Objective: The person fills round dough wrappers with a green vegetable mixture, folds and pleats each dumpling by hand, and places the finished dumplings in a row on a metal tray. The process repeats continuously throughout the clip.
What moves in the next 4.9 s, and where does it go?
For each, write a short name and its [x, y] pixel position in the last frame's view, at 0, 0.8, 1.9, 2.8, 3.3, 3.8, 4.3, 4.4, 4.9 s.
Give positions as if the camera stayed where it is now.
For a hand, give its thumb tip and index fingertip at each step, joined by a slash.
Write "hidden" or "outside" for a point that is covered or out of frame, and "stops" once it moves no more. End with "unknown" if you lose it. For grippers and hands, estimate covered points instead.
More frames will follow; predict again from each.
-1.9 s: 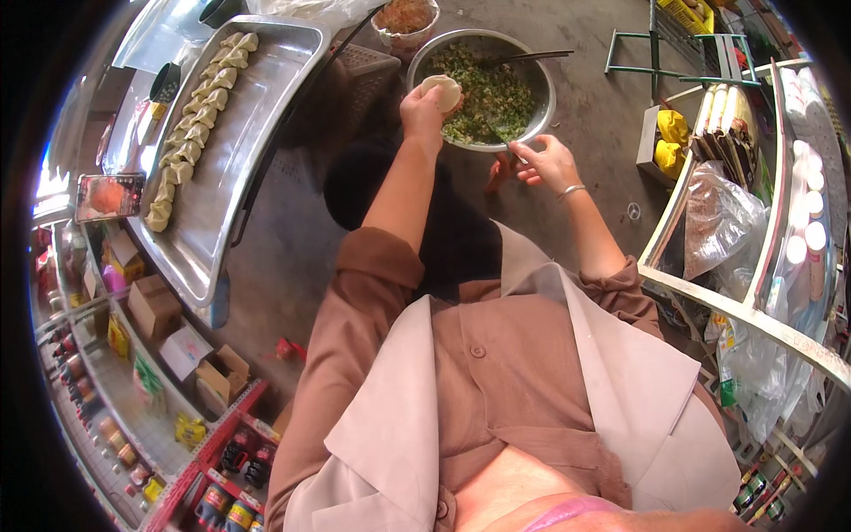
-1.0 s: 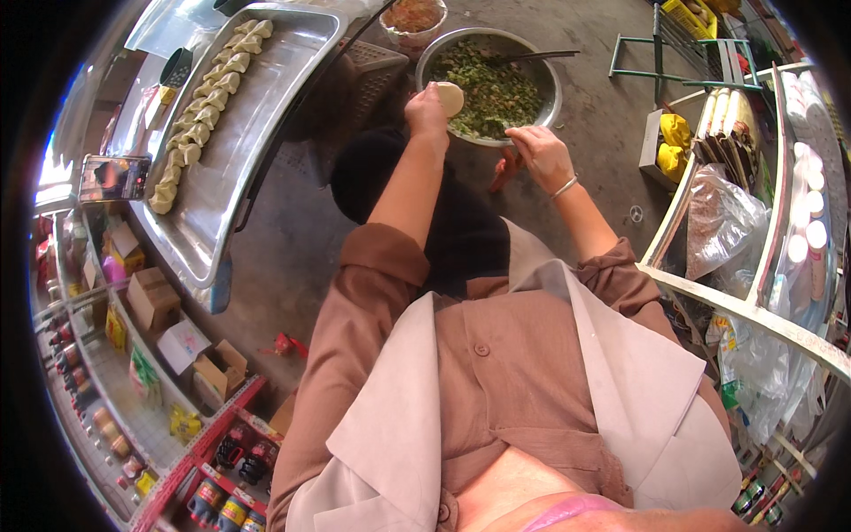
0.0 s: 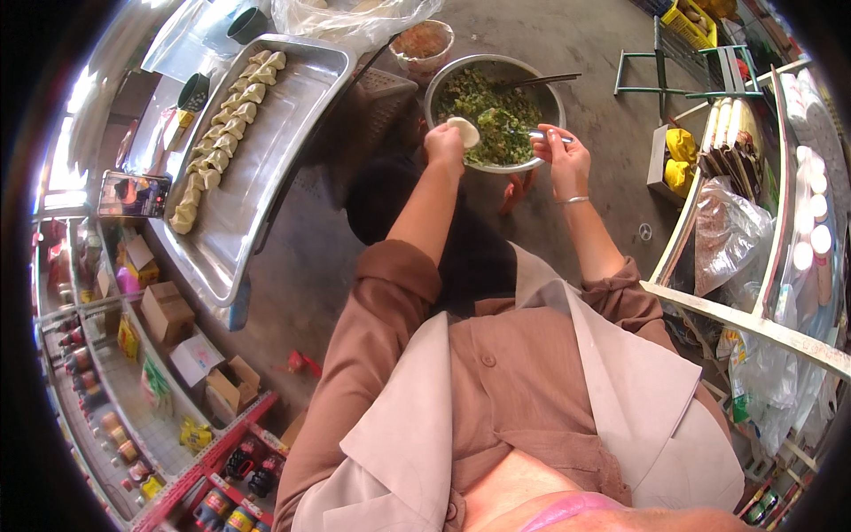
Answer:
metal spoon: [532, 134] [493, 126] [518, 171] stops
dumpling wrapper (dumpling): [464, 132] [479, 122] [495, 125] [499, 125] [527, 131] [526, 122] [532, 124] [532, 123] [546, 126]
left hand: [456, 131]/[460, 125] [474, 113]/[479, 110] [484, 110]/[498, 117] [498, 113]/[511, 117] [515, 114]/[528, 119] [529, 118]/[534, 119] [531, 115]/[536, 117] [532, 115]/[538, 119] [543, 121]/[550, 120]
right hand: [549, 129]/[539, 126] [510, 147]/[505, 132] [507, 140]/[507, 131] [511, 131]/[510, 122] [528, 133]/[524, 120] [534, 119]/[534, 113] [538, 121]/[538, 110] [540, 117]/[539, 106] [551, 113]/[554, 100]

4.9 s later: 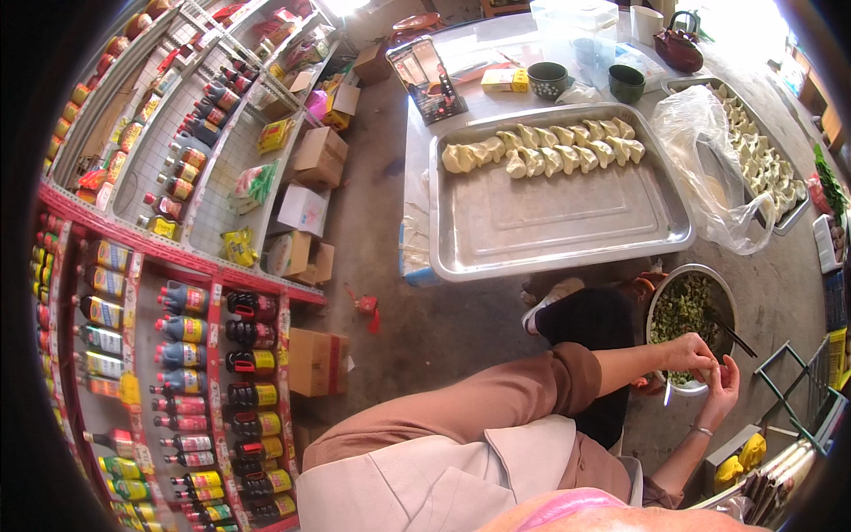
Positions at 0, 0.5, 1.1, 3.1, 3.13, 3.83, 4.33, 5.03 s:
left hand: [710, 368]/[714, 370] [708, 352]/[712, 355] [705, 354]/[708, 356] [697, 356]/[699, 357] [696, 357]/[698, 358] [701, 367]/[717, 349] [702, 354]/[700, 363] [703, 360]/[683, 362]
right hand: [718, 365]/[727, 358] [721, 367]/[717, 365] [713, 365]/[713, 362] [710, 377]/[710, 370] [710, 377]/[710, 370] [714, 370]/[713, 365] [705, 365]/[700, 363] [701, 364]/[695, 369]

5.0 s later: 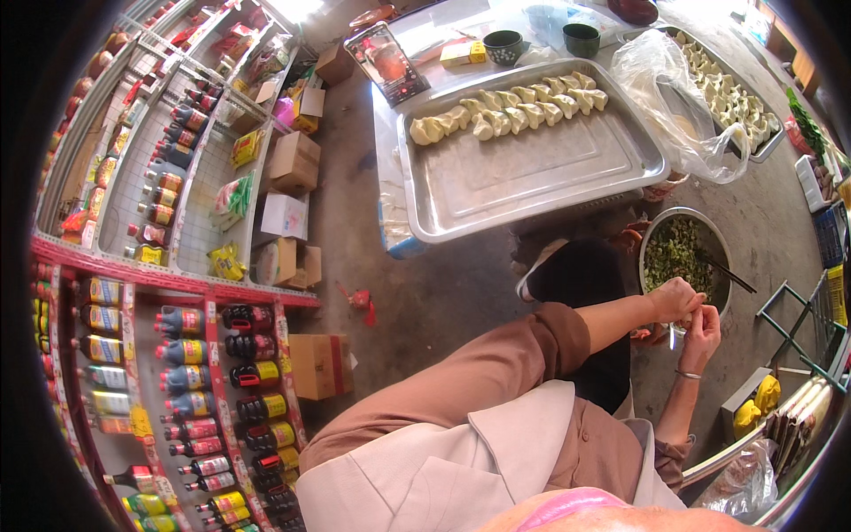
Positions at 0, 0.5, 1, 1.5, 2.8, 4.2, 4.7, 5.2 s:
dumpling wrapper (dumpling): [694, 309] [693, 304] [704, 297] [703, 289] [469, 136] stops
dumpling wrapper (dumpling): hidden hidden hidden hidden hidden [687, 122] [731, 122] [697, 292]
left hand: [702, 301]/[683, 306] [701, 294]/[687, 299] [705, 292]/[707, 295] [700, 280]/[702, 285] [695, 245]/[702, 258] [697, 275]/[696, 283] [695, 269]/[695, 281] [703, 281]/[703, 298]
right hand: [700, 306]/[695, 312] [700, 301]/[694, 306] [718, 298]/[713, 299] [716, 292]/[715, 289] [468, 124]/[477, 122] [685, 117]/[696, 118] [740, 128]/[744, 129] [702, 289]/[706, 282]

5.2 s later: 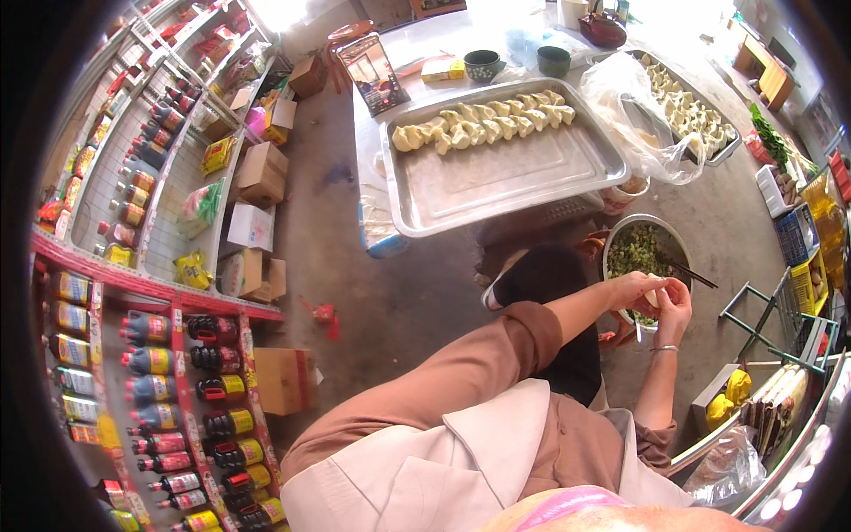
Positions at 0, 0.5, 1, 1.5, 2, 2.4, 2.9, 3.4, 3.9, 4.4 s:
metal spoon: [637, 327] [637, 327] [635, 323] [668, 305] [649, 315] [640, 308] [652, 314] [669, 294] [657, 293] [668, 310]
dumpling wrapper (dumpling): [660, 290] [641, 283] [628, 263] [625, 261] [625, 264] [624, 263] [617, 262] [630, 279] stops
left hand: [665, 278]/[666, 295] [643, 271]/[646, 274] [632, 248]/[634, 249] [627, 245]/[630, 249] [624, 244]/[626, 247] [625, 245]/[628, 248] [616, 254]/[620, 251] [630, 276]/[638, 270] stops
right hand: [664, 287]/[668, 281] [665, 306]/[669, 299] [623, 328]/[634, 322] [676, 311]/[674, 307] [652, 323]/[652, 318] [650, 316]/[647, 310] [664, 317]/[659, 311] [678, 310]/[674, 303] [661, 310]/[663, 298] [680, 319]/[676, 312]

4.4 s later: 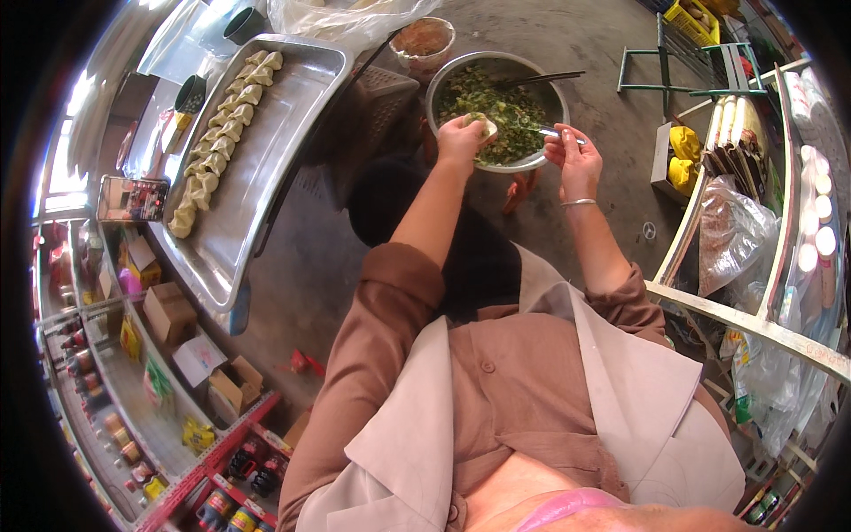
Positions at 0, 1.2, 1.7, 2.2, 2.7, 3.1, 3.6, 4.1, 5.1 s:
metal spoon: [543, 132] hidden hidden [531, 169] stops
dumpling wrapper (dumpling): [483, 126] [502, 123] [499, 127] [510, 123] [496, 127] [515, 125] [518, 124] [532, 119] [524, 118]
left hand: [484, 121]/[486, 117] [495, 123]/[507, 114] [496, 119]/[505, 119] [509, 113]/[520, 112] [484, 118]/[505, 125] [510, 109]/[521, 112] [512, 110]/[521, 113] [530, 118]/[535, 118] [514, 114]/[526, 108]
right hand: [563, 130]/[554, 127] [512, 139]/[512, 132] [508, 135]/[507, 128] [515, 129]/[510, 118] [517, 127]/[514, 117] [527, 115]/[524, 99] [526, 110]/[529, 83] [530, 108]/[536, 84] [540, 104]/[536, 109]

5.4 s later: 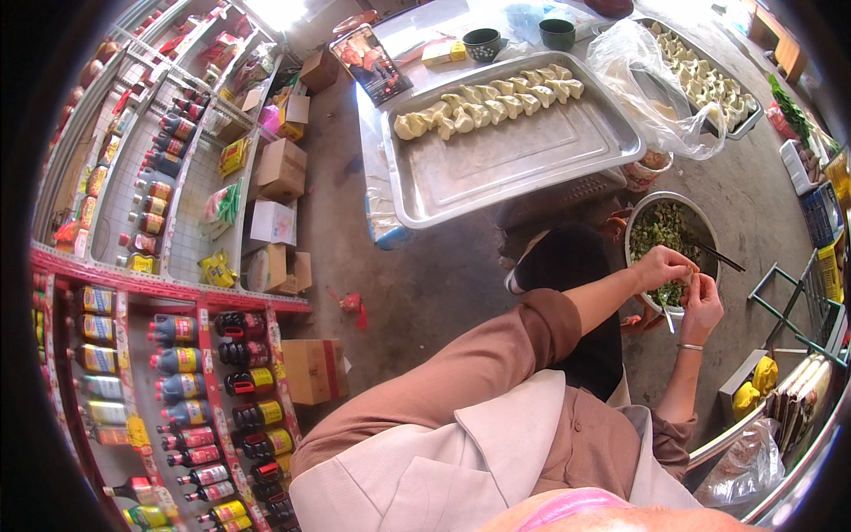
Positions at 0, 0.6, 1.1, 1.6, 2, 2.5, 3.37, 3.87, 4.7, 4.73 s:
dumpling wrapper (dumpling): [693, 277] [685, 283] [681, 280] [688, 277] [683, 277] [675, 287] [684, 256] [459, 133] [428, 138] [428, 138]
left hand: [688, 271]/[696, 271] [684, 275]/[692, 274] [683, 273]/[685, 271] [685, 298]/[686, 251] [690, 287]/[693, 261] [672, 279]/[673, 278] [681, 252]/[689, 237] [680, 225]/[681, 232] [680, 256]/[680, 257] [679, 256]/[679, 258]
right hand: [697, 273]/[694, 275] [697, 276]/[694, 277] [693, 275]/[689, 273] [700, 280]/[698, 276] [694, 281]/[689, 278] [681, 281]/[677, 286] [699, 249]/[694, 254] [478, 120]/[481, 123] [482, 113]/[479, 97] [513, 98]/[508, 86]

